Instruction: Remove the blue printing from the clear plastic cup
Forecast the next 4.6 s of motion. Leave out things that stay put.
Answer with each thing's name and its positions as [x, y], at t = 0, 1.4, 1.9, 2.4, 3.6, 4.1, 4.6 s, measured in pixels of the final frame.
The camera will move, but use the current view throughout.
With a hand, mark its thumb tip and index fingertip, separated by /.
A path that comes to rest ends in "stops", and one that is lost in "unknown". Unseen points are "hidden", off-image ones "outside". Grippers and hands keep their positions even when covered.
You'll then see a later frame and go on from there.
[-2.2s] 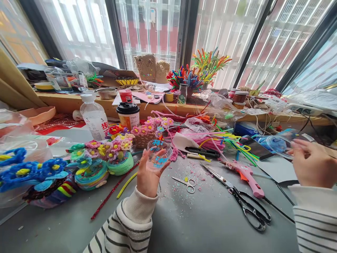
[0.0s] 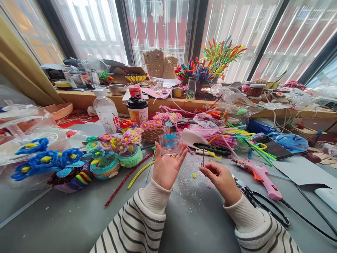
clear plastic cup with blue printing: [171, 143] [187, 153] [188, 155] [188, 154] [191, 157] stops
small silver scissors: [204, 159] [201, 171] [200, 172] [202, 169] [204, 171] [205, 168] [204, 171]
left hand: [158, 143]/[177, 141] [177, 149]/[180, 143] [179, 152]/[181, 144] [178, 149]/[180, 144] [179, 147]/[184, 147] stops
right hand: [200, 168]/[204, 173] [194, 178]/[201, 184] [193, 177]/[203, 184] [196, 172]/[207, 183] [195, 176]/[207, 183] [198, 172]/[210, 181] [198, 178]/[206, 184]

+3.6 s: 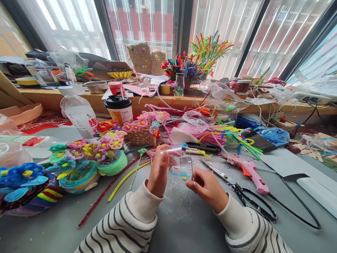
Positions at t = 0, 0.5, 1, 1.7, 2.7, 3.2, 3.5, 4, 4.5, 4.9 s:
clear plastic cup with blue printing: [178, 160] [178, 159] [178, 161] [178, 161] [181, 164] [183, 164] [181, 162] [182, 162] [182, 153] [182, 157]
small silver scissors: [193, 174] [194, 170] [193, 174] [193, 172] [194, 174] [194, 172] [197, 173] [197, 174] [201, 165] [205, 164]
left hand: [164, 152]/[171, 149] [164, 151]/[170, 150] [165, 153]/[171, 151] [164, 153]/[169, 151] [167, 153]/[172, 152] [167, 151]/[174, 154] [162, 148]/[173, 153] [165, 149]/[175, 153] [161, 144]/[173, 138] [183, 165]/[176, 142]
right hand: [184, 180]/[197, 186] [187, 175]/[200, 184] [186, 183]/[196, 187] [184, 177]/[199, 186] [184, 183]/[197, 186] [187, 175]/[201, 183] [188, 178]/[200, 183] [186, 185]/[202, 186] [192, 173]/[206, 182] [201, 177]/[203, 179]

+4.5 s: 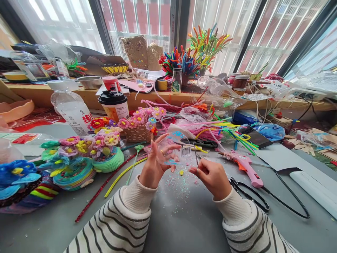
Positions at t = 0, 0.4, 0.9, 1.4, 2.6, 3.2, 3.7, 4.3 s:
small silver scissors: [197, 161] [200, 160] [196, 169] stops
left hand: [156, 141]/[169, 135] [178, 161]/[172, 139] [179, 165]/[174, 142] [177, 161]/[172, 142] [178, 161]/[174, 143] [177, 159]/[172, 145] [173, 155]/[173, 144] [169, 153]/[172, 145]
right hand: [188, 169]/[202, 177] [196, 172]/[199, 175] [186, 181]/[201, 181] [187, 174]/[202, 180] stops

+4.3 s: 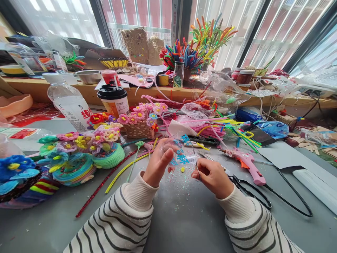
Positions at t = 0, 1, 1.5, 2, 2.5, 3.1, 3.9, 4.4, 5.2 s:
clear plastic cup with blue printing: [180, 152] [180, 152] [180, 153] [179, 153] [180, 153] [179, 151] [178, 150] [181, 149] [165, 137]
small silver scissors: [197, 165] [197, 166] [198, 166] [198, 163] [197, 166] [199, 162] [201, 160] [216, 155] [214, 153]
left hand: [171, 150]/[174, 142] [174, 149]/[177, 142] [176, 150]/[177, 143] [178, 151]/[178, 142] [175, 150]/[177, 144] [172, 148]/[173, 144] [174, 149]/[174, 139] [189, 164]/[175, 139] [149, 134]/[170, 136]
right hand: [188, 171]/[203, 176] [188, 173]/[202, 176] [190, 174]/[197, 175] [188, 169]/[204, 175] [192, 174]/[197, 175] [191, 168]/[205, 174] [193, 166]/[206, 172] [201, 161]/[199, 160] [202, 158]/[204, 166]

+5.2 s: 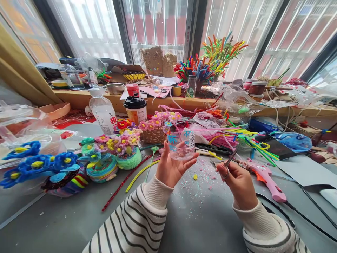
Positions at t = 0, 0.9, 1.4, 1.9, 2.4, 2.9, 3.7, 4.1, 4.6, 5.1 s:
clear plastic cup with blue printing: [181, 143] [178, 141] [183, 143] [193, 154] [194, 156] [189, 149] [196, 160] [193, 164] [193, 165] [198, 162]
small silver scissors: [229, 161] [220, 164] [211, 167] [210, 169] [209, 171] [210, 169] [232, 168] [231, 169] [230, 169] [232, 168]
left hand: [168, 140]/[185, 143] [164, 134]/[175, 133] [174, 137]/[181, 137] [200, 169]/[188, 141] [201, 169]/[191, 143] [189, 152]/[187, 141] [205, 166]/[201, 159] [205, 163]/[202, 163] [204, 164]/[203, 163] [208, 170]/[203, 155]
right hand: [216, 165]/[218, 173] [212, 168]/[214, 177] [205, 175]/[205, 185] [209, 181]/[203, 189] [206, 181]/[207, 191] [204, 177]/[207, 185] [209, 169]/[219, 165] [209, 168]/[220, 164] stops

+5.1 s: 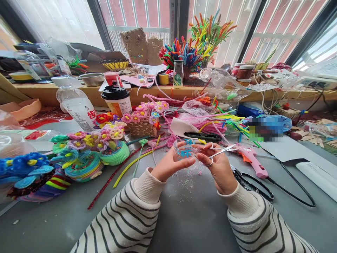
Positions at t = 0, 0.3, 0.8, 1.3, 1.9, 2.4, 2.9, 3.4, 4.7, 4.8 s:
clear plastic cup with blue printing: [185, 150] [188, 153] [178, 135] [182, 143] [183, 144] [185, 144] [184, 144] [185, 146] stops
small silver scissors: [218, 153] [219, 152] [203, 151] [200, 155] [201, 155] [202, 157] [204, 156] [202, 161] [199, 162] [199, 162]
left hand: [194, 158]/[190, 143] [198, 172]/[185, 137] [176, 143]/[174, 126] [185, 157]/[174, 128] [188, 159]/[176, 127] [190, 161]/[180, 130] [182, 153]/[180, 134] [184, 150]/[182, 136] [179, 151]/[176, 137] [180, 151]/[177, 138]
right hand: [198, 154]/[207, 149] [201, 154]/[206, 150] [208, 156]/[192, 170] [202, 164]/[195, 178] [192, 164]/[204, 175] [195, 164]/[203, 175] [197, 162]/[202, 171] [190, 167]/[209, 173] [198, 170]/[196, 177] [196, 170]/[198, 177]

